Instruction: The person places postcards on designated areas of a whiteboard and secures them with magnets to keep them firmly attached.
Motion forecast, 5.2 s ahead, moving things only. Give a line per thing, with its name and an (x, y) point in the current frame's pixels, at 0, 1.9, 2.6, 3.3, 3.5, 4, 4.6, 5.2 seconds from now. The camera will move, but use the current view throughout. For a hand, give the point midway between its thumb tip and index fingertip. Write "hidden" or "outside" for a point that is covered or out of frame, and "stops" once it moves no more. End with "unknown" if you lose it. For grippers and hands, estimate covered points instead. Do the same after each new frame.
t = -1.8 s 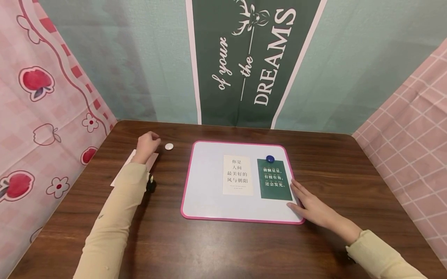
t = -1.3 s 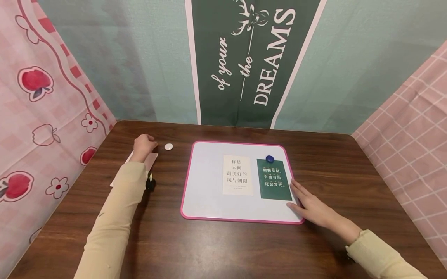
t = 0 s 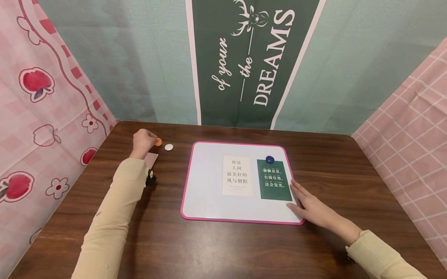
orange round magnet: (159, 142) (193, 139) (206, 139) (221, 142) (224, 143) (230, 145) (233, 149) (235, 154)
left hand: (159, 140) (195, 135) (209, 136) (225, 139) (228, 140) (234, 142) (237, 147) (239, 150)

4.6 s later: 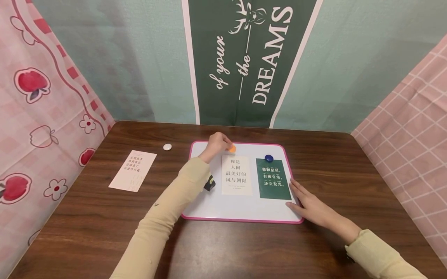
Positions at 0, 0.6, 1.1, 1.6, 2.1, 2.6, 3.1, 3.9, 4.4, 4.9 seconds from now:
left hand: (236, 146) (238, 150) (238, 152) (238, 153) (231, 155) (218, 157) (206, 157) (184, 152) (170, 148) (156, 147)

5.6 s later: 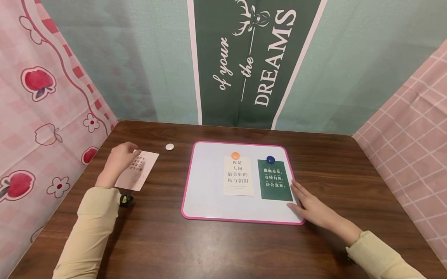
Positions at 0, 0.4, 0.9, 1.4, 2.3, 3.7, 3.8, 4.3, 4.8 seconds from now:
pink postcard with red text: (136, 170) (136, 170) (136, 170) (136, 170) (139, 170) (146, 162) (148, 161) (160, 158) (174, 159)
left hand: (139, 149) (134, 152) (130, 160) (133, 167) (138, 169) (137, 155) (139, 154) (152, 151) (166, 151)

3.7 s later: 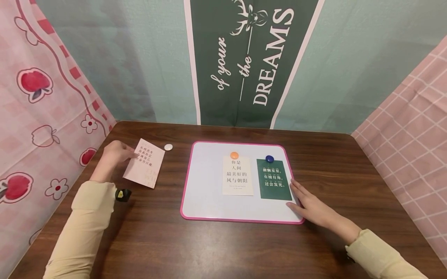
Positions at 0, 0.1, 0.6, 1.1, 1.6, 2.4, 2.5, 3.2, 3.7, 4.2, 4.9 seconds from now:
pink postcard with red text: (145, 163) (146, 162) (158, 159) (172, 159) (186, 162) (199, 168) (201, 168) (203, 172) stops
left hand: (135, 156) (138, 155) (150, 151) (164, 151) (178, 155) (192, 162) (193, 163) (195, 169) (196, 171) (196, 171) (190, 152)

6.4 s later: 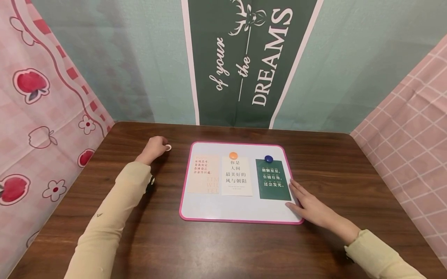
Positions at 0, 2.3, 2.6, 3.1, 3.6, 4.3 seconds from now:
white round magnet: (168, 147) (186, 147) (190, 148) (197, 150) (203, 151) hidden
left hand: (170, 144) (187, 144) (192, 144) (199, 145) (204, 147) unknown

